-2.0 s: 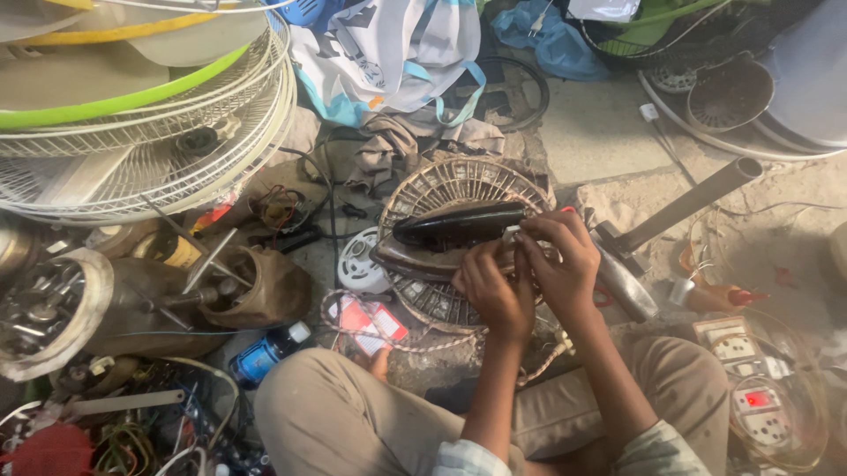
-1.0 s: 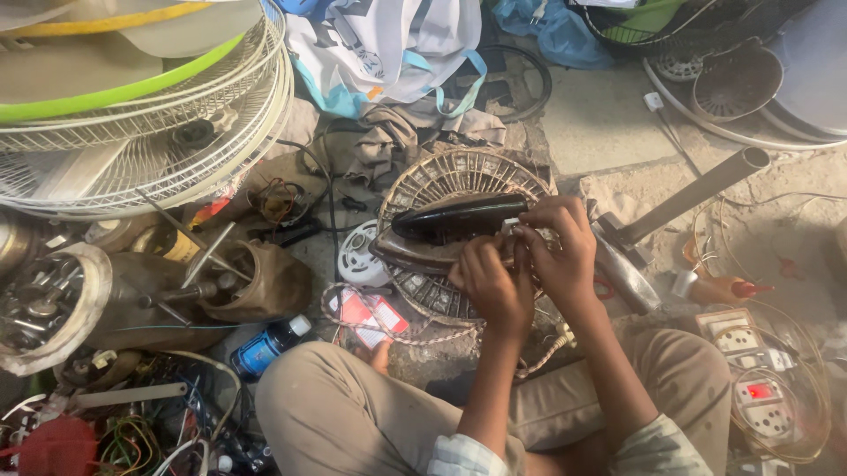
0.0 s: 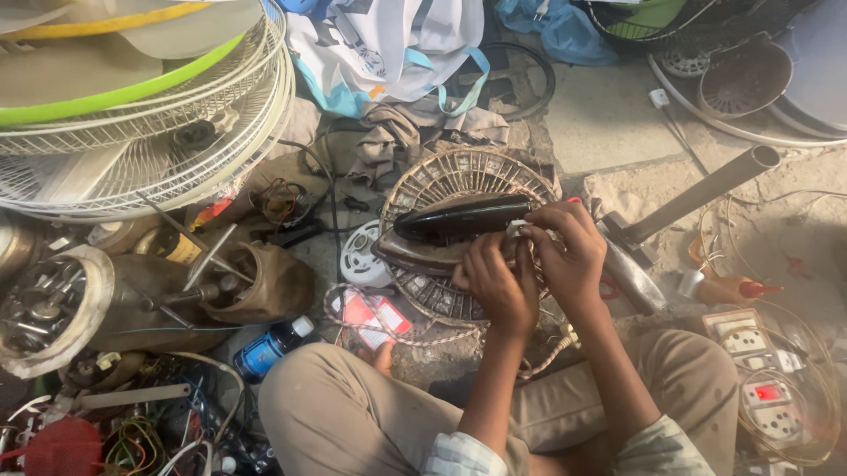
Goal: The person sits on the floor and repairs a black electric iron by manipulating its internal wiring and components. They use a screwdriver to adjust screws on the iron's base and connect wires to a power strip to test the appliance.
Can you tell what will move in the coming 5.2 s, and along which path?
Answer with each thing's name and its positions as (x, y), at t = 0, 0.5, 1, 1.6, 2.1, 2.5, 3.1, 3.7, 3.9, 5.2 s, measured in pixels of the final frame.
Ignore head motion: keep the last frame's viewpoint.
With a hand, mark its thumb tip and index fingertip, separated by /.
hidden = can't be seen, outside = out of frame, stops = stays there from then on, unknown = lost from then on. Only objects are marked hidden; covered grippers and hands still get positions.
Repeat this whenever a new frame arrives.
black electric iron: (454, 233) (453, 233) (462, 236) (478, 235) (480, 240) (480, 244) (467, 245) (461, 239) (460, 238) (468, 241)
left hand: (524, 243)/(502, 232) (523, 242)/(506, 237) (523, 242)/(515, 214) (534, 242)/(530, 217) (512, 257)/(531, 224) (495, 261)/(514, 220) (446, 223)/(433, 190) (508, 246)/(500, 235) (504, 246)/(499, 225) (500, 252)/(517, 222)
right hand: (531, 226)/(534, 215) (523, 226)/(530, 212) (529, 230)/(537, 219) (535, 231)/(547, 228) (535, 234)/(548, 233) (544, 231)/(551, 240) (537, 235)/(545, 233) (534, 230)/(545, 225) (531, 234)/(540, 230) (518, 249)/(547, 237)

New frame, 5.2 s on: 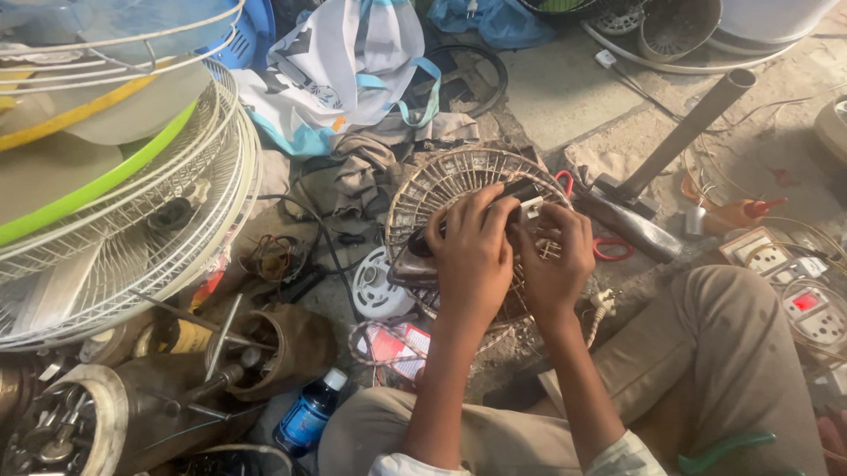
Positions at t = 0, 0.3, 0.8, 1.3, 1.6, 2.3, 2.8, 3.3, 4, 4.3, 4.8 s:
black electric iron: (468, 238) (466, 231) (468, 230) (489, 238) (474, 220) (484, 219) (476, 215) (474, 216) (471, 216) (468, 222) (471, 227)
yellow-handled screwdriver: hidden hidden hidden outside outside (761, 340) (604, 223) (601, 220) (596, 222) (572, 220) (574, 225)
left hand: (504, 237)/(512, 202) (506, 239)/(515, 197) (527, 223)/(521, 191) (504, 240)/(510, 212) (487, 234)/(489, 212) (559, 212)/(523, 175) (546, 200)/(507, 172) stops
right hand: (519, 229)/(544, 207) (522, 227)/(542, 203) (598, 282)/(593, 248) outside outside (658, 305)/(654, 268) (594, 240)/(591, 214) (589, 236)/(585, 211) (572, 235)/(586, 221) (570, 222)/(566, 234) (576, 228)/(585, 235)

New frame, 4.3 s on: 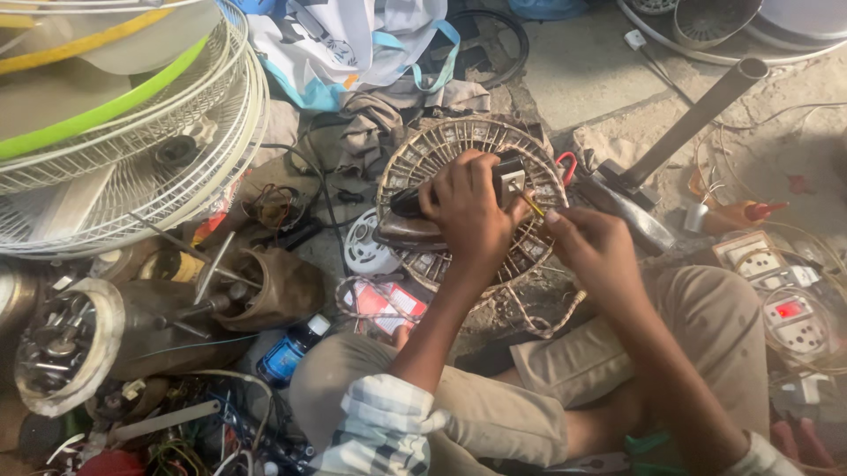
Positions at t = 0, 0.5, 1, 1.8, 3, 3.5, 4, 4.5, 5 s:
yellow-handled screwdriver: (540, 213) (542, 218) (538, 216) (538, 216) (531, 220) (535, 201) (519, 186) (513, 187) (517, 208)
left hand: (527, 196)/(493, 160) (526, 195)/(493, 164) (527, 193)/(491, 164) (521, 199)/(491, 164) (523, 197)/(493, 161) (480, 205)/(486, 153) (476, 211)/(482, 151) (474, 206)/(482, 154) (517, 202)/(479, 148)
right hand: (550, 216)/(545, 228) (555, 223)/(564, 231) (551, 217)/(546, 235) (534, 229)/(556, 223) (531, 228)/(529, 229) (507, 201)/(536, 184) (500, 193)/(525, 177) (506, 192)/(528, 172) (537, 240)/(533, 207)

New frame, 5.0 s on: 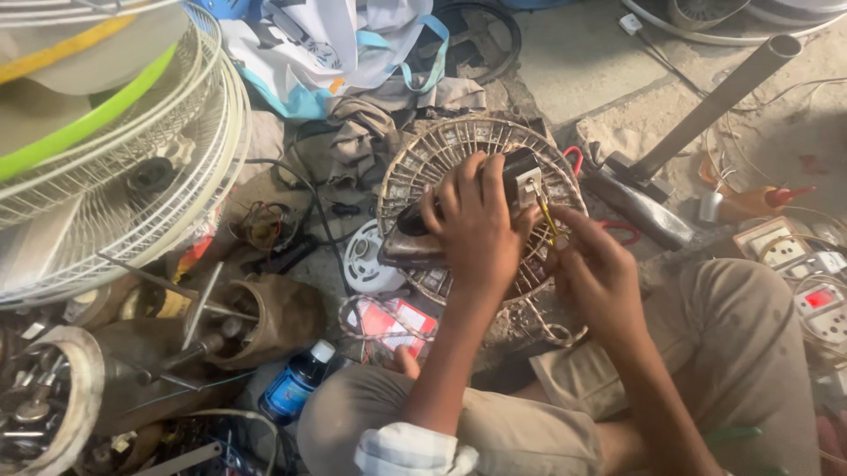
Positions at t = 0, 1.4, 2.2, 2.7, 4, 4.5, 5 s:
yellow-handled screwdriver: (549, 222) (576, 234) (566, 234) (557, 219) (574, 232) (575, 230) (564, 228)
left hand: (540, 211)/(497, 157) (517, 211)/(564, 204) (506, 209)/(540, 201) (502, 204)/(544, 194) (515, 204)/(537, 189) (512, 197)/(541, 190) (513, 255)/(512, 242)
right hand: (566, 251)/(557, 214) (567, 237)/(581, 211) (571, 241)/(574, 220) (575, 228)/(577, 228) (571, 240)/(585, 221) (570, 240)/(590, 228) (544, 239)/(576, 218)

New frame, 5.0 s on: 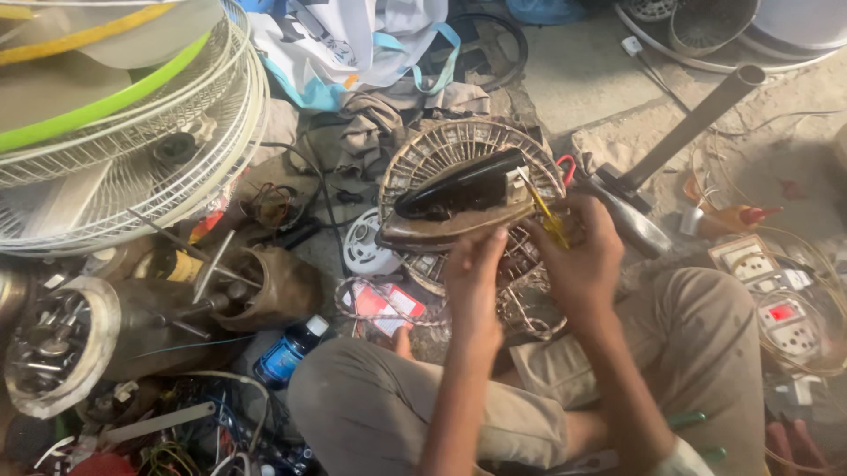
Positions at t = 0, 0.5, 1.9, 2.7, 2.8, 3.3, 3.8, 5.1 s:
yellow-handled screwdriver: (547, 216) (520, 192) (538, 198) (551, 211) (550, 210) (547, 211) (520, 218) (553, 191)
left hand: (499, 234)/(500, 225) (486, 177)/(478, 163) (503, 203)/(522, 160) (504, 188)/(510, 154) (501, 189)/(507, 154) (502, 186)/(507, 152) (491, 175)/(497, 147) (503, 172)/(488, 145)
right hand: (529, 224)/(558, 207) (515, 192)/(537, 178) (527, 210)/(527, 173) (535, 226)/(532, 173) (531, 225)/(531, 174) (527, 223)/(528, 176) (503, 229)/(510, 171) (548, 203)/(547, 170)

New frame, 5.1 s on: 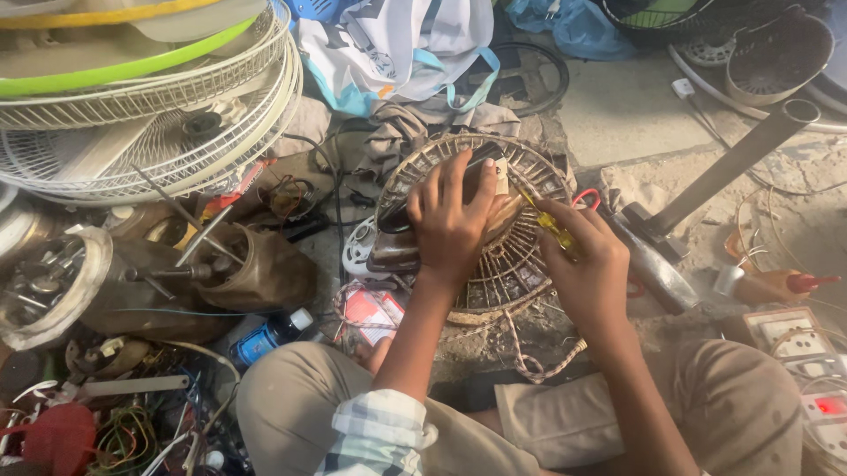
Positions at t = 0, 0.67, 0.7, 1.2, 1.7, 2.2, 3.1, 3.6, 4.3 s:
black electric iron: (443, 214) (442, 212) (442, 212) (440, 212) (440, 212) (441, 213) (435, 213) (458, 212) (464, 216)
yellow-handled screwdriver: (548, 222) (540, 223) (540, 223) (540, 218) (537, 216) (535, 199) (539, 206) (542, 213) (541, 204)
left hand: (503, 195)/(489, 164) (503, 193)/(485, 165) (503, 193)/(485, 165) (502, 195)/(484, 166) (501, 194)/(483, 167) (501, 194)/(484, 167) (500, 197)/(480, 162) (513, 153)/(482, 142) (517, 164)/(484, 153)
right hand: (542, 233)/(544, 199) (536, 231)/(531, 199) (535, 231)/(530, 200) (536, 229)/(533, 195) (537, 225)/(533, 195) (541, 209)/(546, 201) (531, 211)/(541, 202) (540, 222)/(546, 204) (538, 220)/(547, 211)

